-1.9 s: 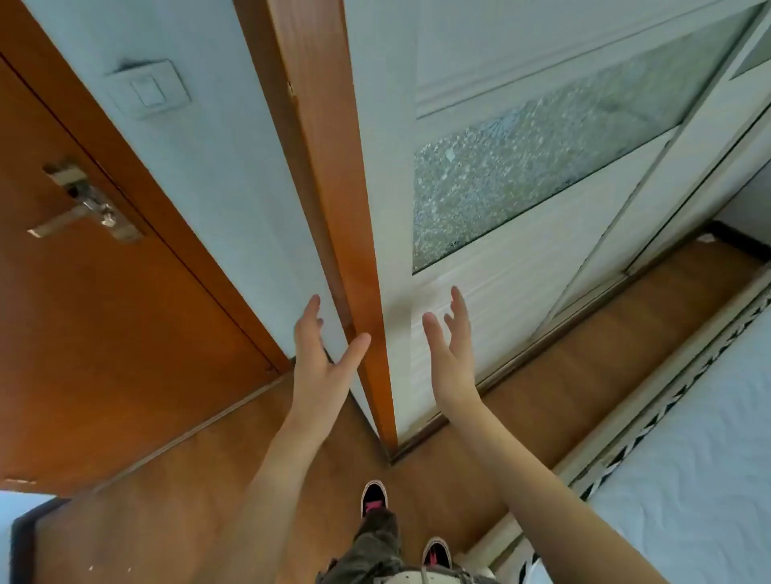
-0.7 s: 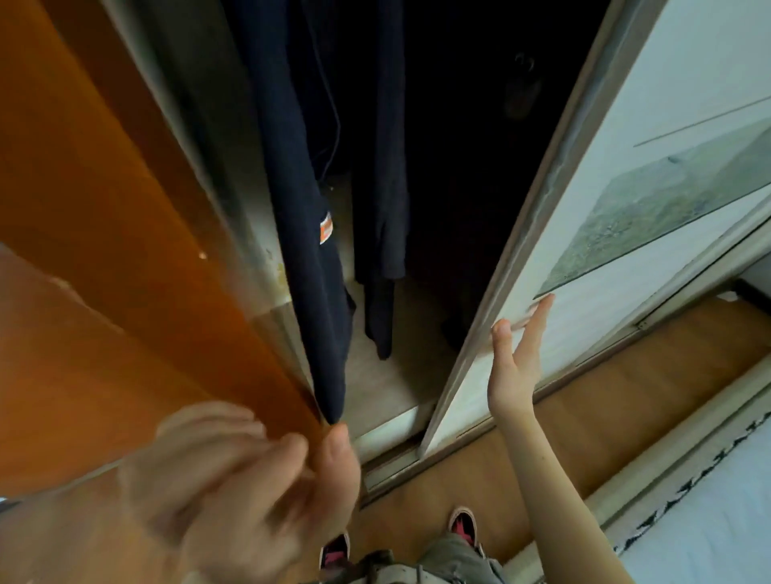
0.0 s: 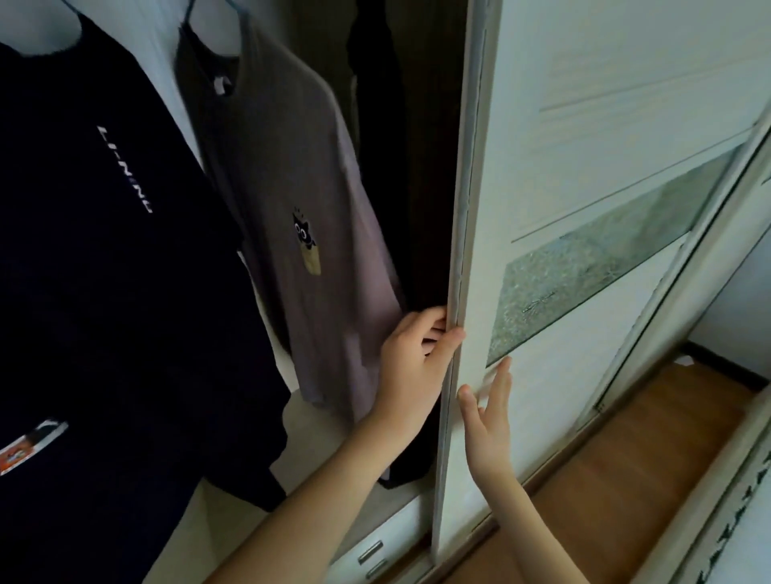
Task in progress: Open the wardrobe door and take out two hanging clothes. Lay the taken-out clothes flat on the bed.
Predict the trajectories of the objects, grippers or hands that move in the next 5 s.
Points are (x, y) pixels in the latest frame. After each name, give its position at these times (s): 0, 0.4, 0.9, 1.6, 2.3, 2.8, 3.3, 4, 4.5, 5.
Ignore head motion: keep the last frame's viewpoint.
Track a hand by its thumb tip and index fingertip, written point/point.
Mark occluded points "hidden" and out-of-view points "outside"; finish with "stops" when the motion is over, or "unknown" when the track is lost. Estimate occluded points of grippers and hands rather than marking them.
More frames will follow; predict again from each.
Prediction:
white sliding wardrobe door: (596, 259) (652, 230) (669, 204) hidden hidden hidden (553, 430) (553, 430) (553, 430) hidden
navy shorts on purple hanger: (54, 482) (54, 482) (54, 482) (54, 482) outside (23, 394) outside outside hidden hidden
black Li-Ning T-shirt on blue hanger: (127, 277) (127, 277) (127, 277) (127, 277) (136, 265) (206, 378) outside outside hidden hidden
left hand: (456, 329)/(456, 315) (532, 285)/(525, 276) (550, 279)/(546, 265) outside outside outside outside outside unknown
right hand: (462, 385)/(505, 357) (529, 340)/(561, 322) (549, 335)/(567, 324) (145, 142)/(109, 137) outside (109, 148)/(73, 164) (320, 536)/(309, 575) unknown

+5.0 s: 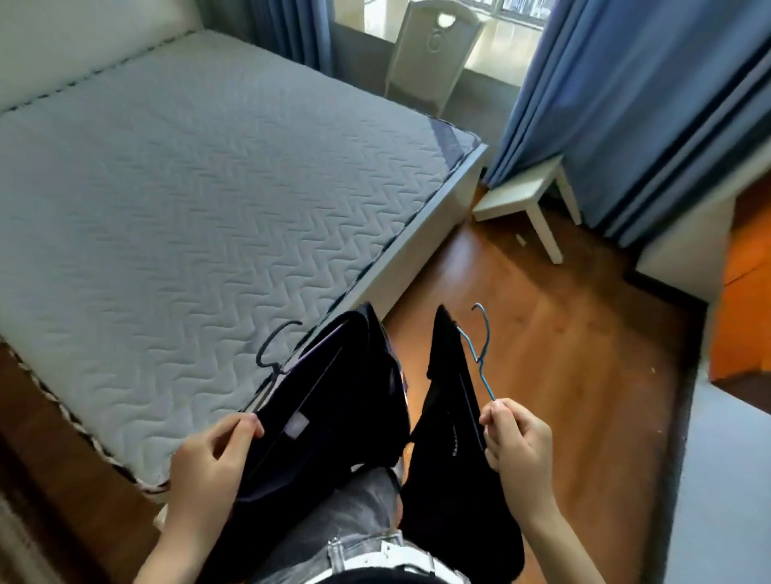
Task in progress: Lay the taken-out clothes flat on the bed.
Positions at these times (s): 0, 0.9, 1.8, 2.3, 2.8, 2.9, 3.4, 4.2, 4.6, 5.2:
navy shorts on purple hanger: (319, 440) (513, 146) (418, 80) (373, 158) (370, 170) (371, 165) (380, 150) stops
black Li-Ning T-shirt on blue hanger: (455, 470) (576, 175) (499, 77) (438, 110) (422, 128) (424, 118) (469, 101) (525, 118) (467, 139) (351, 178)
left hand: (253, 422)/(266, 444) (519, 94)/(527, 98) (397, 26)/(403, 27) (324, 110)/(326, 117) (321, 131)/(321, 136) (325, 127)/(323, 130) (398, 64)/(396, 66) (461, 145)/(462, 137) (418, 207)/(418, 200) (269, 199)/(270, 200)
right hand: (493, 406)/(488, 434) (624, 131)/(623, 133) (509, 21)/(505, 21) (402, 100)/(400, 97) (387, 123)/(385, 122) (391, 114)/(389, 112) (474, 56)/(471, 54) (529, 67)/(535, 70) (477, 94)/(482, 97) (322, 120)/(318, 118)

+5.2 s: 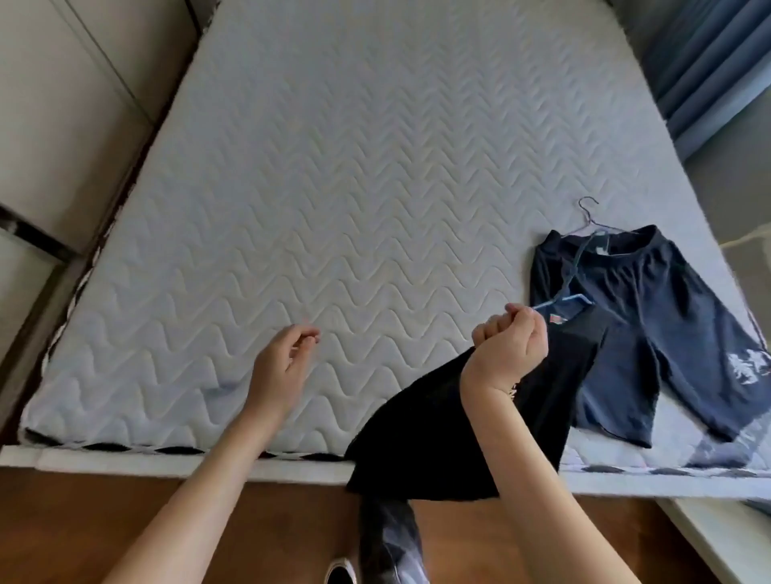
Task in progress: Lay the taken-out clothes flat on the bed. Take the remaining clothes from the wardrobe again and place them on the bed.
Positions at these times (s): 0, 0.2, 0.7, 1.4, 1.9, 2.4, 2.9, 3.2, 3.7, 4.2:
black Li-Ning T-shirt on blue hanger: (464, 427) (424, 365) (424, 325) (423, 312) (431, 322) (431, 322) (431, 322) hidden hidden hidden
left hand: (312, 342)/(322, 337) (328, 287)/(325, 280) (329, 287)/(326, 271) (328, 286)/(324, 274) (317, 264)/(325, 265) outside/(88, 571) outside outside outside outside
right hand: (517, 315)/(506, 315) (458, 259)/(447, 256) (430, 221)/(421, 221) (423, 202)/(425, 211) (426, 227)/(410, 234) (354, 367)/(335, 387) outside outside outside outside

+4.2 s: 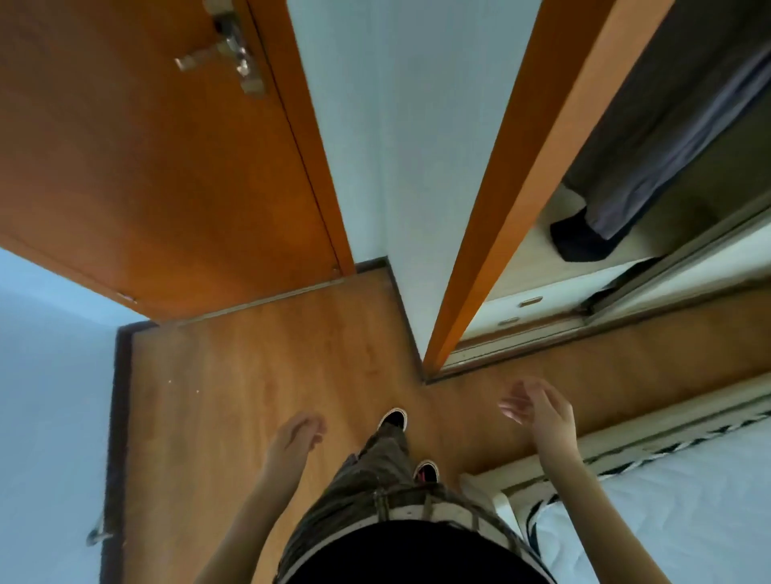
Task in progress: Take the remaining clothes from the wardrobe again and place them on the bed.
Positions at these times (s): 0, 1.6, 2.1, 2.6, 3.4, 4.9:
mauve T-shirt on blue hanger: (675, 120) (675, 120) outside outside (598, 147) outside
black drawstring trousers on purple hanger: (588, 235) (588, 235) outside outside (697, 306) outside
left hand: (314, 419)/(329, 423) outside outside outside outside unknown
right hand: (527, 388)/(509, 387) outside outside outside outside unknown

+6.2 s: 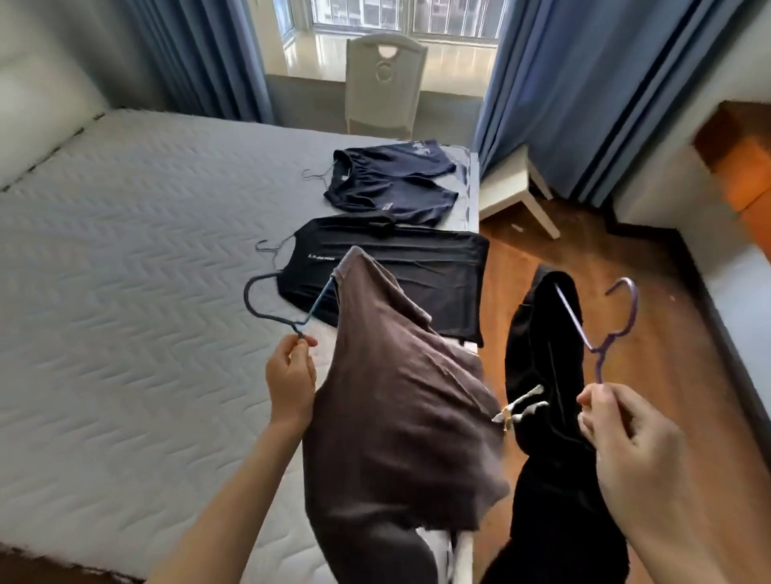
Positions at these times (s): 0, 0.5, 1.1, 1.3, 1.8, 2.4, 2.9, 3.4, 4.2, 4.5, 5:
mauve T-shirt on blue hanger: (392, 415) (291, 419) (288, 405) (238, 409) stops
black drawstring trousers on purple hanger: (554, 464) (379, 419) (378, 392) (393, 414) outside outside outside outside outside outside outside
left hand: (302, 345)/(317, 350) (226, 410)/(230, 406) (210, 392)/(215, 388) (184, 388)/(189, 384) outside outside outside outside outside outside outside
right hand: (597, 392)/(573, 412) (290, 399)/(276, 407) (300, 391)/(284, 397) (337, 409)/(309, 409) outside unknown

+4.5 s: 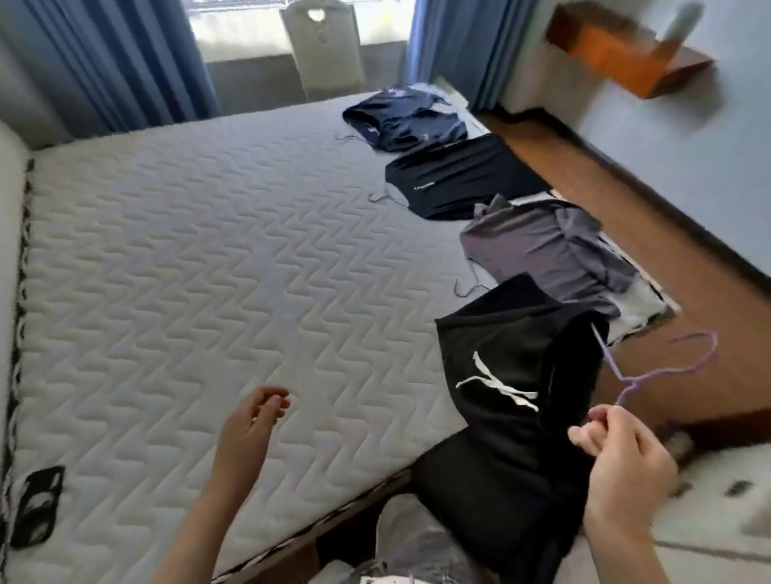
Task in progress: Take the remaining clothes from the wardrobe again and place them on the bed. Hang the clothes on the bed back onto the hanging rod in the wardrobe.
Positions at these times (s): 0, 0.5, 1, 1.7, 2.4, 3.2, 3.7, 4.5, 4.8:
black drawstring trousers on purple hanger: (518, 427) (541, 422) (419, 336) (378, 323) (367, 313) (372, 302) stops
left hand: (278, 400)/(292, 400) (322, 360)/(333, 362) (282, 314)/(278, 313) (272, 315)/(265, 307) (273, 317)/(267, 309) (296, 330)/(312, 312) (351, 366)/(362, 367) (519, 332)/(532, 335) (655, 263)/(659, 269)
right hand: (608, 411)/(592, 418) (587, 335)/(569, 342) (369, 257)/(360, 256) (309, 260)/(308, 265) (302, 238)/(309, 242) (417, 311)/(402, 314) (534, 482)/(515, 472) (717, 357)/(700, 352) outside

